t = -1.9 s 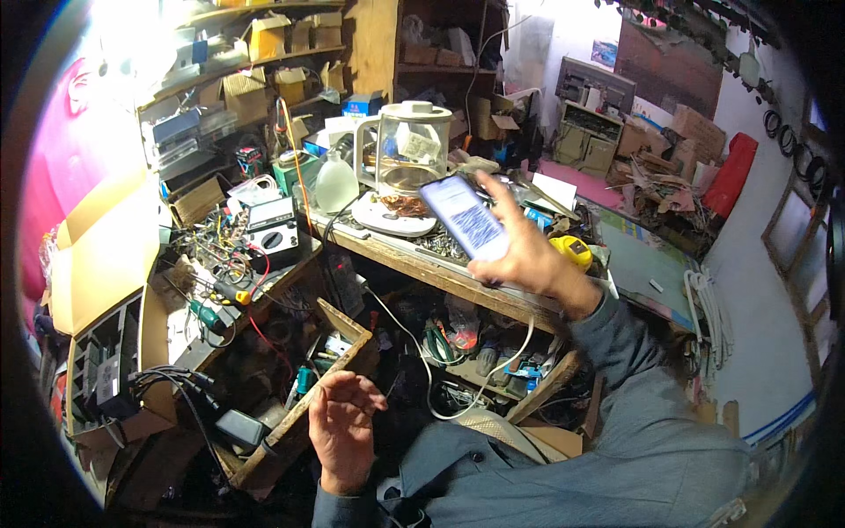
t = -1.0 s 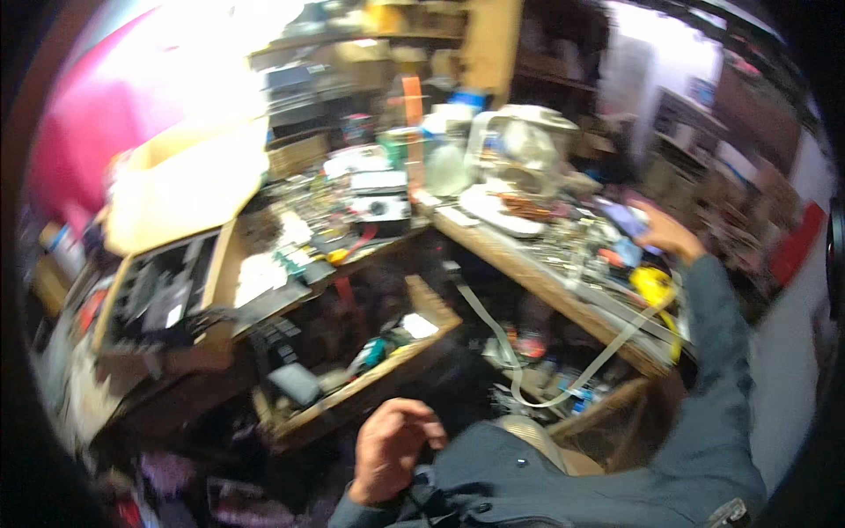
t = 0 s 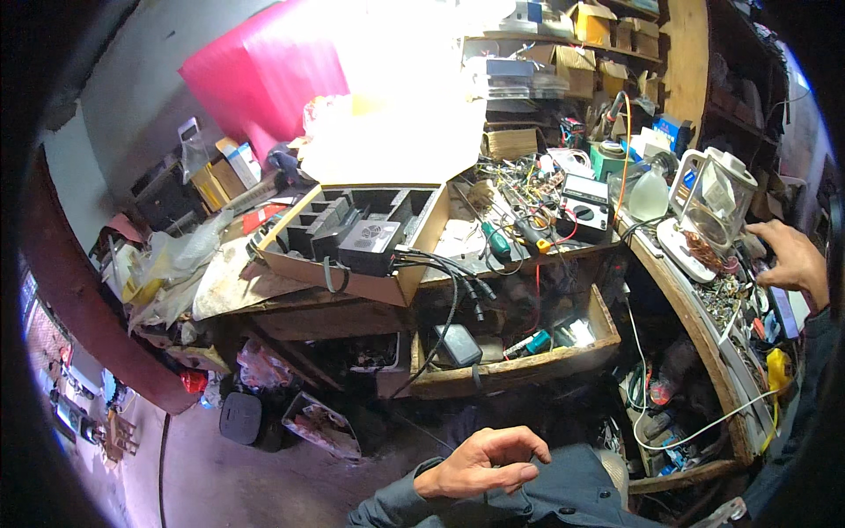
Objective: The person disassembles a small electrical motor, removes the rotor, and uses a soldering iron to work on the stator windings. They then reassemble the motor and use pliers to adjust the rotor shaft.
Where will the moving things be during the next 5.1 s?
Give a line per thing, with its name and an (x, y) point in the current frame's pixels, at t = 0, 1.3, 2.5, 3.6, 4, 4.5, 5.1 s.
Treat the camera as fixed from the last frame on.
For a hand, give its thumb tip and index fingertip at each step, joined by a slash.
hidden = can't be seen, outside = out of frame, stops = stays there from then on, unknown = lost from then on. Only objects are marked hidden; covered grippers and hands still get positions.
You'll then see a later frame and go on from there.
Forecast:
silver motor housing with rotor shaft: hidden hidden hidden hidden hidden (240, 240) (215, 312)
left hand: (531, 475)/(549, 460) (384, 264)/(324, 222) (351, 284)/(311, 241) (237, 255)/(233, 254) (259, 238)/(259, 247) (228, 241)/(232, 248) (180, 335)/(197, 309)
right hand: (765, 283)/(757, 227) (524, 350)/(517, 341) (521, 355)/(516, 346) (488, 358)/(485, 351) (489, 361)/(491, 353) (485, 361)/(488, 352) (479, 358)/(481, 351)

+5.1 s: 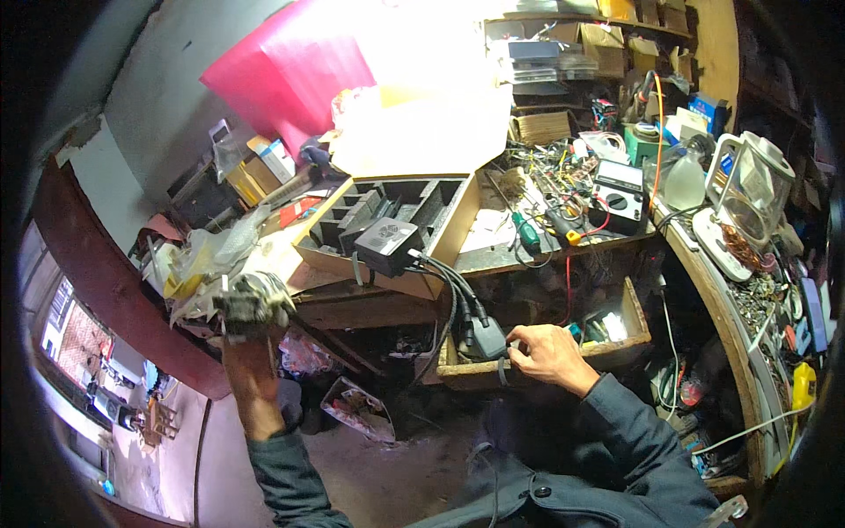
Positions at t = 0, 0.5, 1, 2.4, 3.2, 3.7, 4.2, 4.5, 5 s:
flat cardboard box with hinged lid: (388, 222) (388, 222) (388, 222) (388, 223) (367, 237) (327, 243) (311, 242) stops
silver motor housing with rotor shaft: (253, 304) (539, 418) (517, 330) (521, 334) (524, 335) (523, 341) (518, 344) (489, 333) (463, 301)
left hand: (219, 326)/(236, 301) (510, 436)/(516, 392) (512, 347)/(498, 322) (513, 355)/(496, 320) (522, 356)/(508, 318) (521, 362)/(506, 322) (509, 363)/(499, 325) (462, 351)/(467, 317) (438, 319)/(454, 297)
right hand: (511, 350)/(515, 342) (527, 288)/(521, 284) (450, 202)/(464, 221) (465, 158)/(465, 153) (453, 206)/(446, 222) (376, 197)/(374, 195) (429, 210)/(427, 207) (501, 247)/(488, 239) (476, 336)/(489, 309)

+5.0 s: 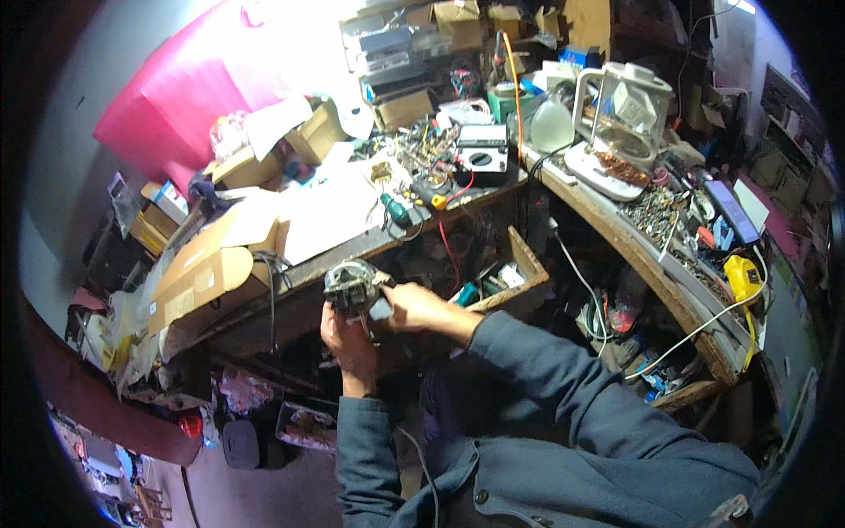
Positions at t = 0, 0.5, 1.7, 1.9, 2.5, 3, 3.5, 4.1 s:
black power adapter: (380, 310) hidden hidden (494, 266) stops
silver motor housing with rotor shaft: (351, 289) (351, 294) (371, 290) (376, 291) (364, 304) (377, 324) (364, 346) (354, 374)
silver motor end cap with gearbox: hidden hidden hidden hidden (392, 299) (405, 315) (390, 336) (378, 363)
stator with copper windings: hidden hidden hidden hidden (377, 303) (388, 322) (373, 343) (362, 372)
left hand: (331, 311)/(344, 288) (328, 319)/(345, 292) (368, 306)/(357, 288) (383, 308)/(357, 290) (390, 328)/(349, 305) (375, 336)/(375, 310) (357, 344)/(371, 328) (349, 370)/(362, 360)
right hand: (381, 321)/(388, 293) (394, 304)/(405, 271) (464, 269)/(459, 241) (408, 292)/(414, 247) (377, 323)/(385, 274) (403, 341)/(398, 289) (393, 361)/(385, 309) (385, 387)/(375, 339)

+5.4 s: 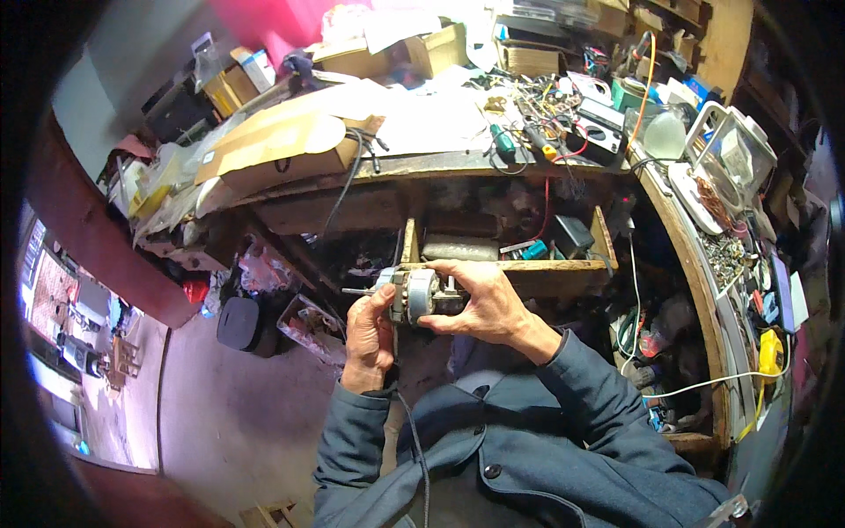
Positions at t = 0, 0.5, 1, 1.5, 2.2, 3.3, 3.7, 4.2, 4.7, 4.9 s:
silver motor housing with rotor shaft: (391, 293) (395, 282) (392, 283) (389, 282) (391, 285) (378, 307) (365, 301) (365, 305) (361, 301) (365, 296)
silver motor end cap with gearbox: (426, 294) (433, 283) (435, 286) (440, 291) (448, 308) (447, 314) (452, 312) (454, 234) (424, 126) (419, 124)
stator with copper windings: (401, 296) (409, 285) (409, 288) (412, 292) (420, 298) (404, 303) (391, 299) (378, 305) (375, 299) (378, 293)
left hand: (385, 286)/(400, 281) (392, 276)/(406, 271) (392, 277)/(406, 272) (389, 280)/(402, 277) (394, 293)/(404, 282) (410, 328)/(382, 278) (391, 316)/(378, 278) (351, 311)/(367, 290) (348, 299)/(364, 282) (352, 294)/(368, 277)
right hand: (425, 321)/(431, 265) (436, 310)/(441, 256) (437, 312)/(444, 258) (438, 316)/(446, 264) (446, 332)/(456, 278) (443, 342)/(449, 279) (452, 338)/(451, 278) (448, 259)/(456, 206) (427, 135)/(420, 104) (427, 142)/(413, 108)

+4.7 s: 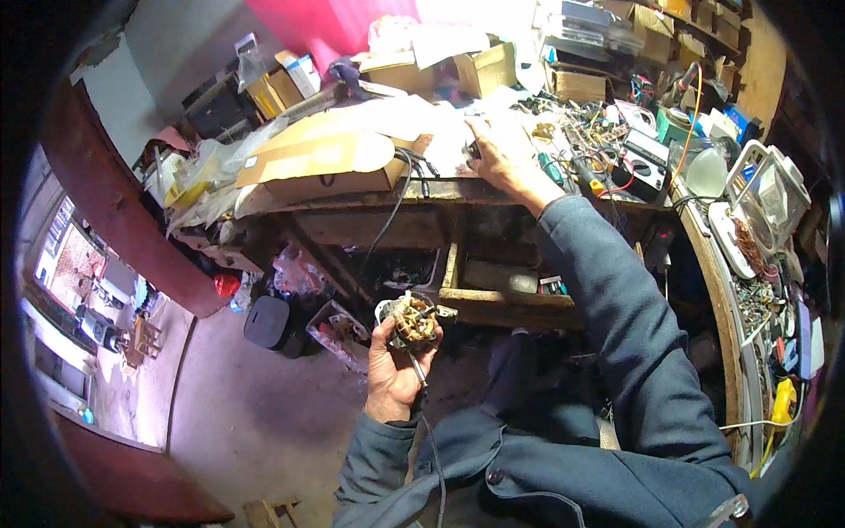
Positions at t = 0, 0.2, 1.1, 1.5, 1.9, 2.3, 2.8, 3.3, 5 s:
silver motor housing with rotor shaft: (400, 321) (404, 317) (435, 319) (430, 323) (429, 330) (417, 327) (431, 281) (483, 204) (462, 141)
silver motor end cap with gearbox: (474, 149) (469, 147) (471, 124) stops
stator with copper windings: (413, 321) (417, 315) (454, 318) (453, 317) (468, 307) (495, 307) (517, 297) (539, 264) (531, 264)
left hand: (388, 319)/(404, 302) (392, 314)/(409, 298) (412, 312)/(445, 301) (407, 311)/(442, 301) (401, 314)/(436, 304) (386, 314)/(422, 310) (401, 264)/(448, 265) (450, 179)/(498, 192) (506, 252)/(522, 259)
right hand: (476, 158)/(471, 126) (476, 166)/(464, 130) (457, 350)/(450, 269) (451, 345)/(455, 263) (467, 338)/(477, 251) (512, 319)/(491, 282) (542, 304)/(514, 276) (542, 283)/(541, 243) (525, 295)/(542, 232)

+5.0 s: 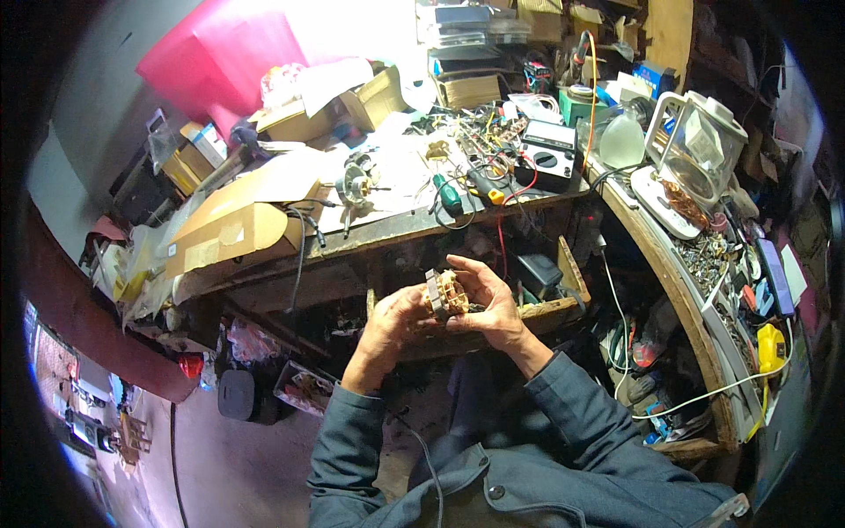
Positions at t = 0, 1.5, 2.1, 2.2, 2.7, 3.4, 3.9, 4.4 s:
stator with copper windings: (445, 294) (383, 378) (386, 387) (379, 382) (361, 388) (376, 372) (377, 365) (371, 370)
left hand: (414, 291)/(437, 290) (390, 405)/(348, 357) (396, 411)/(360, 366) (388, 407)/(358, 361) (350, 410)/(344, 367) (353, 392)/(373, 353) (355, 385)/(373, 344) (363, 388)/(366, 345)
right hand: (445, 327)/(450, 258) (407, 378)/(398, 351) (402, 374)/(398, 366) (407, 364)/(404, 360) (478, 182)/(486, 172) (491, 294)/(494, 280) (724, 340)/(732, 331) (735, 268)/(738, 257)

